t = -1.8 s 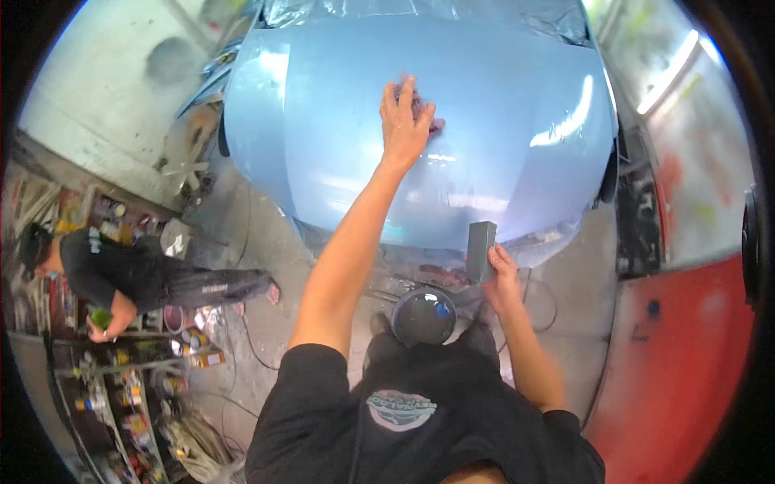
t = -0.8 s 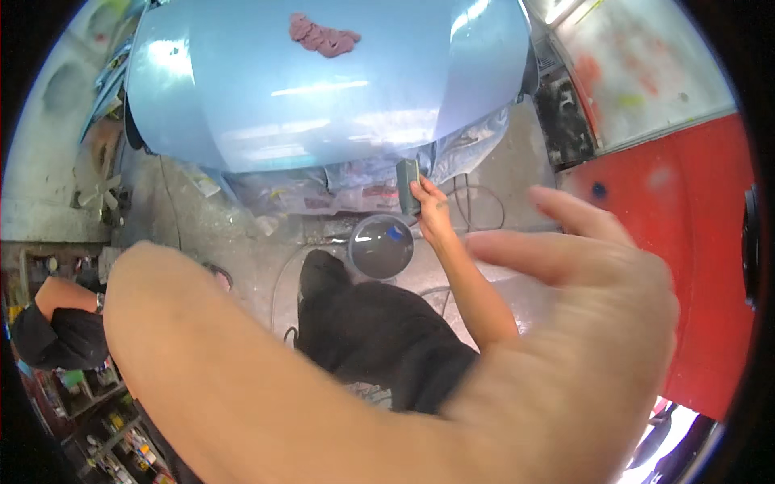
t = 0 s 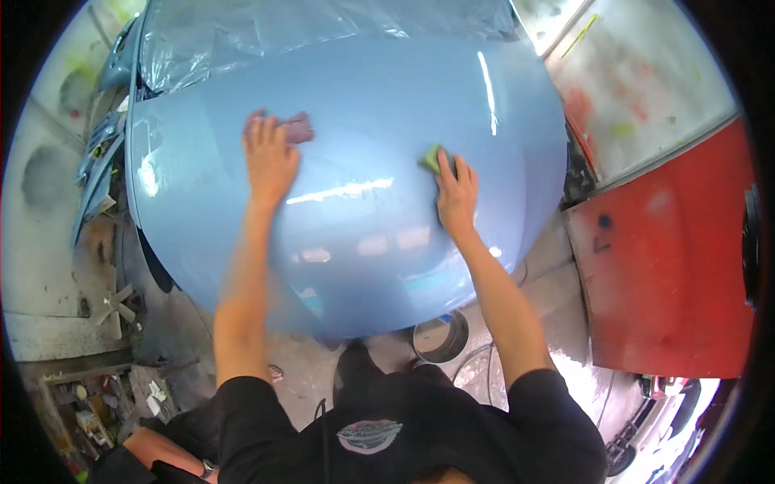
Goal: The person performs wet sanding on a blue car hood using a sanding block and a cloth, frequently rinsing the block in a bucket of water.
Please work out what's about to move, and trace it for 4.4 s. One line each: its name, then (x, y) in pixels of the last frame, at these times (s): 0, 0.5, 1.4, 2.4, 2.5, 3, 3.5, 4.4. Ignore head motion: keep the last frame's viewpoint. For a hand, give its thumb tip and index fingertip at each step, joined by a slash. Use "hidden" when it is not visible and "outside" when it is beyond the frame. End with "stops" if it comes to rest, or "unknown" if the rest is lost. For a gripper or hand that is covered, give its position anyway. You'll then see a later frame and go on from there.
purple cloth: (281, 128) (250, 124) (235, 135) (241, 133) (245, 130) (255, 120) (235, 132) (244, 128)
green sanding block: (437, 162) (391, 61) (375, 62) (396, 66) (389, 36) (384, 32) (333, 44) (388, 46)
gray sandpaper sheet with yellow backing: (431, 166) (387, 64) (373, 68) (394, 70) (385, 39) (383, 37) (332, 48) (386, 49)
left hand: (291, 148)/(290, 127) (261, 139)/(256, 118) (262, 146)/(253, 126) (259, 147)/(249, 123) (263, 142)/(254, 118) (276, 126)/(268, 108) (259, 138)/(249, 116) (260, 143)/(250, 120)
right hand: (442, 181)/(442, 156) (408, 75)/(399, 55) (393, 75)/(379, 61) (412, 80)/(394, 64) (400, 49)/(387, 33) (386, 44)/(376, 33) (352, 51)/(338, 39) (402, 61)/(387, 44)

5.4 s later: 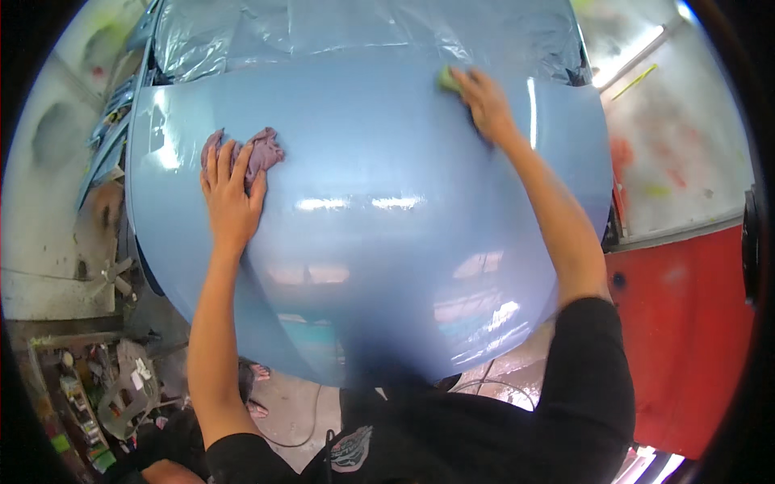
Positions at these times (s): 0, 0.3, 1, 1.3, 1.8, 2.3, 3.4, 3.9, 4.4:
purple cloth: (246, 155) (245, 156) (242, 160) (235, 166) (230, 166) (229, 168) (231, 166) (225, 170) (225, 171)
green sanding block: (452, 82) (465, 181) (501, 115) (491, 171) (501, 143) (522, 131) (441, 198) (405, 167) (355, 162)
gray sandpaper sheet with yellow backing: (448, 85) (462, 185) (497, 118) (487, 175) (497, 145) (518, 133) (439, 202) (402, 171) (352, 167)
right hand: (466, 104)/(451, 82) (478, 175)/(466, 152) (513, 129)/(505, 111) (507, 174)/(500, 151) (517, 157)/(515, 136) (534, 146)/(533, 124) (460, 191)/(445, 172) (430, 165)/(412, 143) (387, 160)/(361, 142)

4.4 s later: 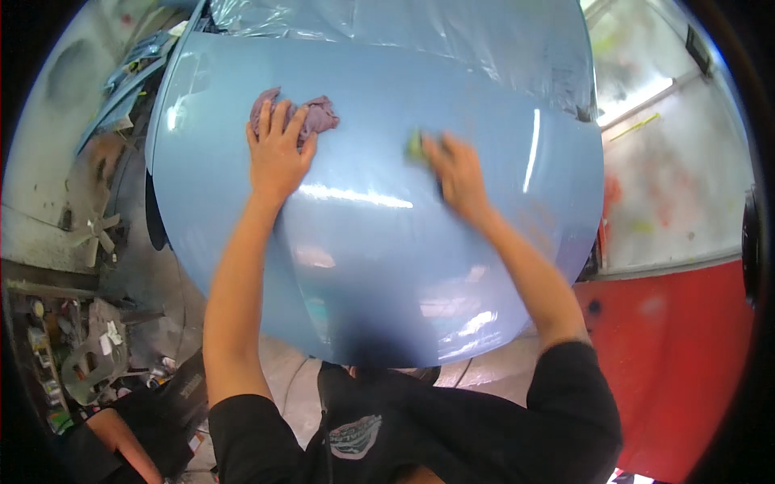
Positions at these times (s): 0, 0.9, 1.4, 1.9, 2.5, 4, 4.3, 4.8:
purple cloth: (297, 117) (324, 112) (321, 114) (321, 113) (304, 115) (297, 110) (289, 115) (281, 115)
green sanding block: (419, 148) (496, 74) (530, 92) (553, 109) (552, 124) (581, 141) (544, 220) (551, 179)
gray sandpaper sheet with yellow backing: (415, 151) (492, 75) (526, 93) (550, 110) (549, 125) (578, 141) (541, 222) (547, 180)
left hand: (315, 134)/(310, 109) (329, 134)/(327, 106) (325, 135)/(323, 105) (323, 132)/(323, 103) (311, 133)/(311, 105) (308, 127)/(307, 98) (298, 131)/(294, 102) (293, 130)/(289, 101)
right hand: (447, 154)/(431, 131) (501, 95)/(498, 75) (529, 112)/(527, 89) (552, 123)/(555, 105) (555, 147)/(559, 129) (580, 156)/(584, 142) (548, 223)/(555, 203) (552, 195)/(559, 175)

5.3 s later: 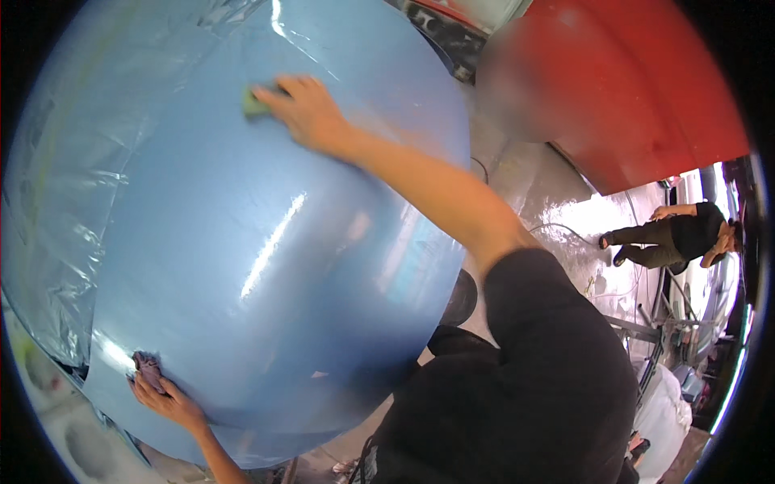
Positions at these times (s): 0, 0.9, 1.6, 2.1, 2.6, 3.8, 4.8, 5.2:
purple cloth: (147, 370) (209, 229) (250, 305) stops
green sanding block: (258, 103) (455, 226) (514, 280) (449, 363) (426, 394) (410, 322) (409, 407) (417, 399)
gray sandpaper sheet with yellow backing: (257, 109) (454, 227) (513, 281) (438, 367) (417, 396) (406, 366) (384, 430) (412, 411)
left hand: (158, 378)/(136, 371) (232, 239)/(212, 216) (345, 301)/(322, 267) (455, 398)/(426, 358) (433, 405)/(400, 386) (371, 409)/(355, 399) (363, 449)/(357, 423) (400, 423)/(400, 394)
right hand: (284, 110)/(259, 91) (461, 229)/(453, 208) (530, 282)/(508, 254) (466, 378)/(463, 326) (434, 415)/(446, 380) (432, 358)/(405, 316) (417, 408)/(404, 405) (419, 409)/(424, 387)

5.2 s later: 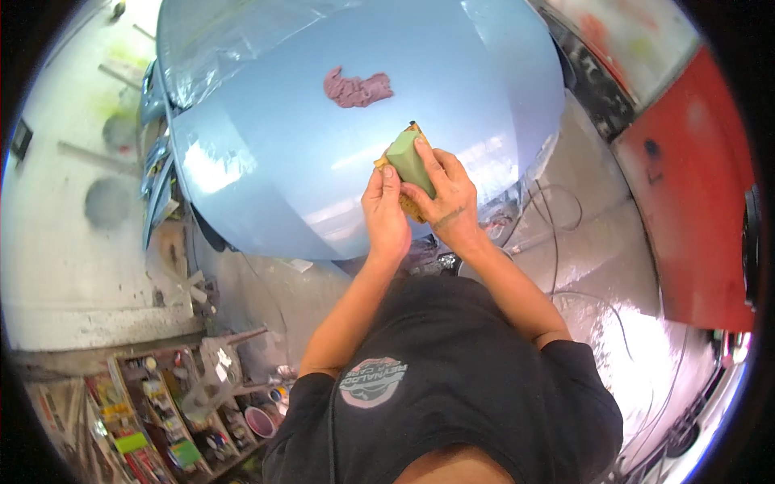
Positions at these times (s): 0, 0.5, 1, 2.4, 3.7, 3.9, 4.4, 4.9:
purple cloth: (357, 90) (357, 90) (357, 90) (357, 90) (357, 90) (373, 85) (522, 224) (470, 273)
green sanding block: (411, 162) (466, 150) (484, 156) (484, 213) (518, 360) (513, 384) (492, 301) (486, 287)
gray sandpaper sheet with yellow backing: (401, 177) (407, 172) (431, 179) (470, 203) (514, 361) (509, 385) (491, 301) (484, 286)
left hand: (386, 169)/(402, 155) (376, 150)/(395, 141) (407, 145)/(430, 146) (469, 206)/(477, 190) (395, 97)/(376, 69) (383, 88)/(373, 75) (505, 242)/(515, 237) (474, 271)/(472, 270)
right hand: (405, 189)/(421, 142) (485, 153)/(465, 137) (508, 157)/(485, 147) (464, 227)/(495, 208) (519, 356)/(531, 347) (515, 379)/(523, 372) (495, 295)/(500, 291) (479, 288)/(489, 286)

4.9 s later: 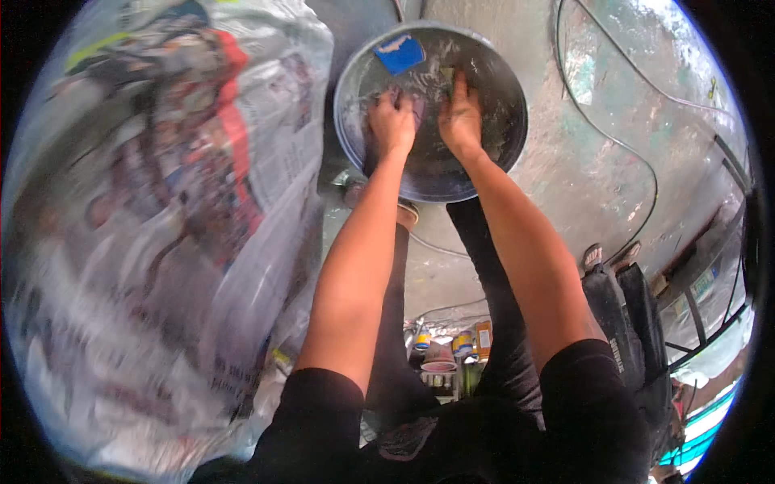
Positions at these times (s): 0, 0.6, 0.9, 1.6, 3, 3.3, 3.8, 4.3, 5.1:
purple cloth: (400, 109) (442, 130) (423, 125) outside (144, 461) (150, 466) (148, 462) (147, 460) (143, 456)
green sanding block: (452, 87) (457, 119) (496, 203) hidden hidden (75, 428) hidden hidden hidden
gray sandpaper sheet with yellow backing: (448, 90) (455, 118) (493, 207) hidden hidden (71, 429) hidden hidden hidden
left hand: (402, 95)/(398, 93) (443, 122)/(451, 125) (417, 111)/(425, 121) outside (138, 444)/(134, 445) stops
right hand: (444, 101)/(454, 77) (454, 131)/(463, 118) (510, 186)/(474, 179) unknown

